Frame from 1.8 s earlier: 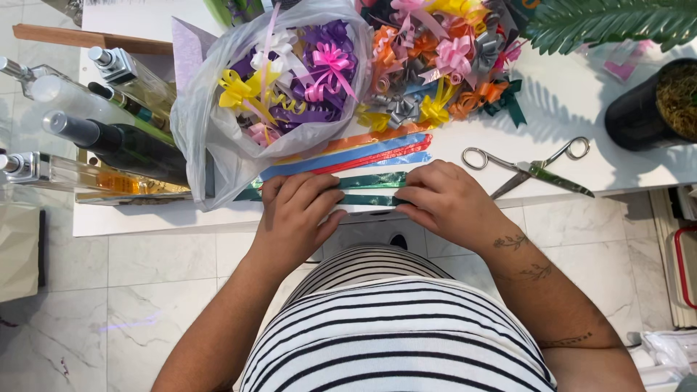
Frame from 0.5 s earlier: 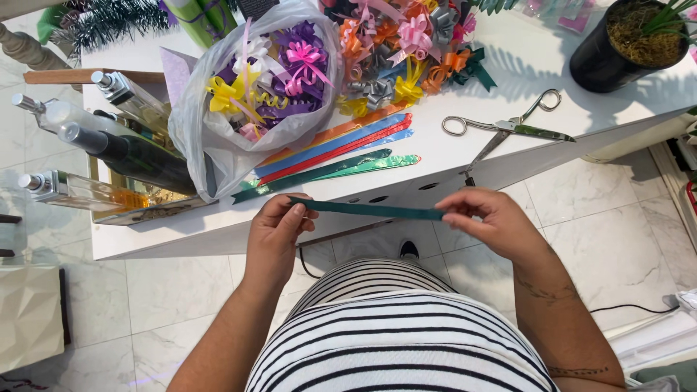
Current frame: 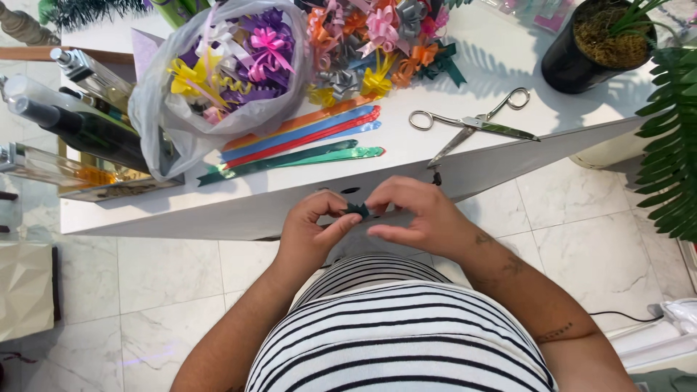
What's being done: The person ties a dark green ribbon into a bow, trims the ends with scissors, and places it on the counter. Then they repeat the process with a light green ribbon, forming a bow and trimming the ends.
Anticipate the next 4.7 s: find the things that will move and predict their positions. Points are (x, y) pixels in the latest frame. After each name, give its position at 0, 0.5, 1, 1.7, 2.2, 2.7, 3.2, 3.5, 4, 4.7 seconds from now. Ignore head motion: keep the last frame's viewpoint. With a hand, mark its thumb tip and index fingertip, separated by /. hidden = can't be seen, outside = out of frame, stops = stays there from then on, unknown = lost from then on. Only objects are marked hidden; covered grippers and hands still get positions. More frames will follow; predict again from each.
dark green ribbon: (356, 210) (403, 231) (413, 239) (418, 242) (410, 218) (406, 235) (395, 239) (397, 246) (376, 242) (342, 276)
left hand: (361, 217)/(349, 217) (388, 213)/(393, 226) (401, 219)/(389, 214) (415, 233)/(414, 224) (400, 229)/(405, 223) (405, 228)/(405, 219) (387, 228)/(384, 224) (383, 234)/(382, 230) (370, 242)/(366, 238) (345, 260)/(339, 263)
right hand: (368, 229)/(366, 209) (411, 239)/(412, 240) (429, 251)/(424, 251) (423, 231)/(419, 227) (417, 226)/(412, 223) (413, 225)/(409, 221) (393, 217)/(389, 216) (398, 201)/(394, 200) (381, 166)/(382, 163) (368, 141)/(377, 149)

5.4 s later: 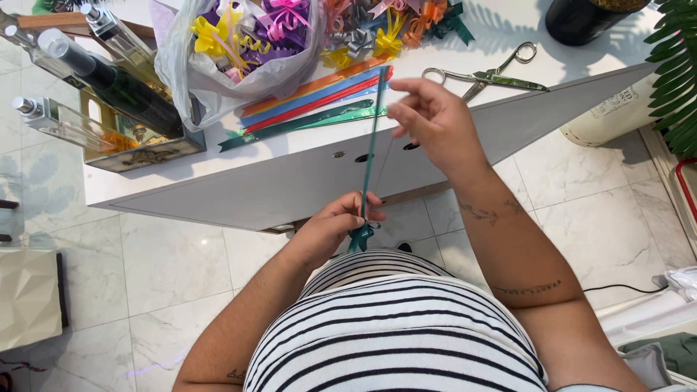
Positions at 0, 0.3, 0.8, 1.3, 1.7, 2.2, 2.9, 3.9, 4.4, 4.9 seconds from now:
dark green ribbon: (363, 229) (369, 216) (385, 214) (381, 212) (375, 212) (384, 216) (393, 223) (371, 207) (398, 183) (399, 199)
left hand: (361, 223)/(362, 221) (366, 215)/(361, 213) (382, 205)/(377, 204) (380, 201)/(373, 204) (377, 201)/(369, 204) (385, 213)/(376, 213) (391, 220)/(388, 215) (363, 199)/(376, 198) (395, 183)/(388, 180) (392, 196)/(393, 194)
right hand: (390, 106)/(390, 90) (370, 196)/(371, 194) (377, 192)/(381, 195) (378, 182)/(389, 187) (376, 177)/(388, 184) (398, 164)/(408, 172) (402, 175)/(409, 182) (402, 191)/(394, 189) (381, 230)/(378, 222) (415, 178)/(410, 194)

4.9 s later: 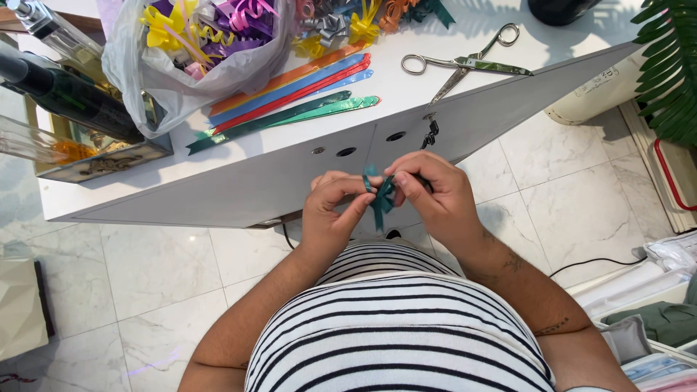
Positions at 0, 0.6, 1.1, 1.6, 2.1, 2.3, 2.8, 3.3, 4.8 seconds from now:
dark green ribbon: (382, 196) (384, 204) (373, 226) (370, 215) (358, 206) (356, 206) (356, 211) (348, 196) (377, 217)
left hand: (375, 193)/(375, 191) (376, 200)/(382, 189) (377, 217)/(381, 210) (369, 206)/(372, 195) (358, 197)/(352, 166) (354, 199)/(350, 167) (350, 198)/(344, 159) (363, 198)/(357, 188) (374, 208)/(377, 204)
right hand: (397, 174)/(393, 191) (380, 187)/(378, 188) (380, 199)/(370, 200) (383, 207)/(389, 207) (367, 198)/(367, 205) (361, 197)/(365, 198) (353, 203)/(353, 196) (360, 190)/(359, 183) (376, 180)/(366, 180)

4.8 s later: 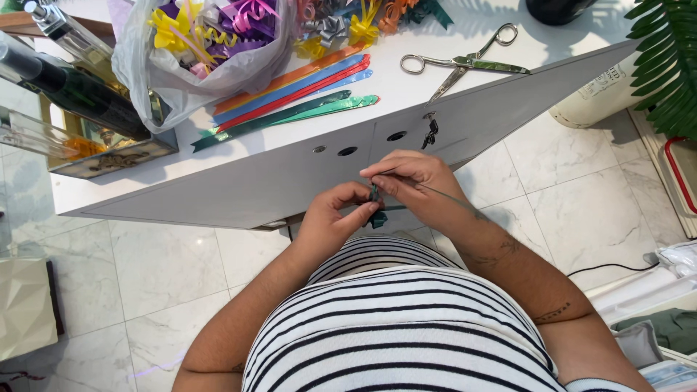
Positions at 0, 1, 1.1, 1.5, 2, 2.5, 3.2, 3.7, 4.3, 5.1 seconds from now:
dark green ribbon: (377, 215) (373, 214) (374, 214) (366, 210) (377, 209) (375, 212) (379, 213) (358, 205) (393, 182) (433, 190)
left hand: (374, 206)/(377, 202) (370, 200)/(374, 194) (371, 199)/(375, 193) (363, 186)/(367, 191) (364, 187)/(363, 193) (363, 184)/(367, 187) (326, 212)/(316, 182) (367, 220)/(358, 204) (377, 185)/(394, 165) (426, 190)/(425, 166)
right hand: (375, 177)/(365, 177) (370, 203)/(370, 188) (373, 199)/(372, 190) (376, 216)/(374, 215) (385, 216)/(382, 213) (385, 225)/(383, 222) (374, 183)/(375, 184) (373, 176)/(376, 180) (412, 184)/(406, 175) (445, 185)/(440, 184)

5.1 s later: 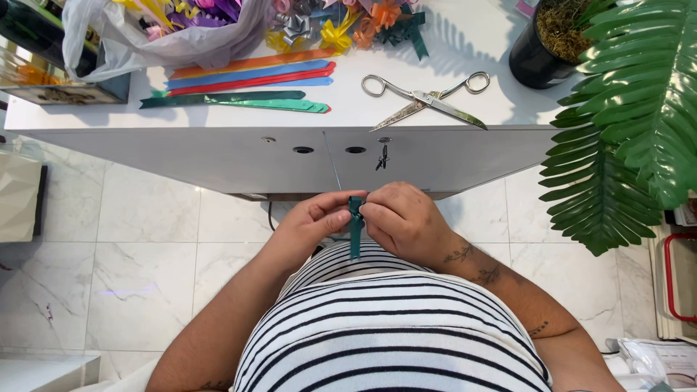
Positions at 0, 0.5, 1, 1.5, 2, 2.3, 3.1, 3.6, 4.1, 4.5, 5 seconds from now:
dark green ribbon: (356, 215) (359, 208) (367, 226) (370, 213) (362, 208) (358, 204) (357, 228) (366, 214) (358, 198) (354, 209) (340, 197)
left hand: (349, 213)/(361, 189) (359, 224)/(351, 210) (357, 219)/(367, 217) (360, 217)/(362, 215) (352, 217)/(353, 216) (351, 211)/(352, 215) (347, 222)/(352, 224) (356, 217)/(357, 212) (350, 211)/(362, 205) (349, 209)/(358, 190) (348, 211)/(350, 187)
right hand: (366, 214)/(363, 211) (365, 228)/(368, 221) (371, 223)/(372, 221) (364, 228)/(363, 218) (370, 213)/(380, 236) (370, 212)/(379, 235) (378, 223)/(393, 235) (379, 212)/(380, 219) (386, 201)/(366, 208) (350, 218)/(351, 200) (356, 208)/(353, 202)

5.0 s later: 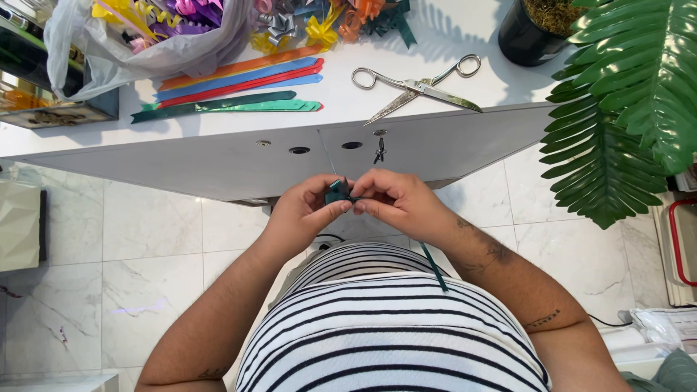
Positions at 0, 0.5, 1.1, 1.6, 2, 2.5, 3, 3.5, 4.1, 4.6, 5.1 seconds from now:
dark green ribbon: (339, 193) (338, 184) (320, 187) (304, 188) (284, 190) (274, 174) (254, 153) (250, 135) (279, 167) (270, 181) (285, 197)
silver metal scissors: (417, 87) (417, 87) (417, 87) (417, 87) (417, 87) (417, 87) (416, 94) (398, 146) (337, 193) (332, 207) (332, 215)
left hand: (348, 206)/(348, 182) (341, 198)/(339, 173) (322, 200)/(322, 179) (307, 201)/(309, 186) (291, 200)/(291, 197) (272, 181)/(270, 177) (250, 158)/(249, 153) (250, 145)/(248, 142) (276, 170)/(271, 173) (264, 187)/(260, 185) (282, 204)/(276, 200)
right hand: (356, 203)/(352, 197) (347, 198)/(349, 195) (330, 191)/(332, 189) (306, 196)/(309, 192) (289, 197)/(291, 195) (393, 146)/(392, 136) (426, 103)/(420, 91) (390, 158)/(395, 141) (324, 203)/(329, 198) (320, 212)/(323, 205) (316, 218)/(320, 207)

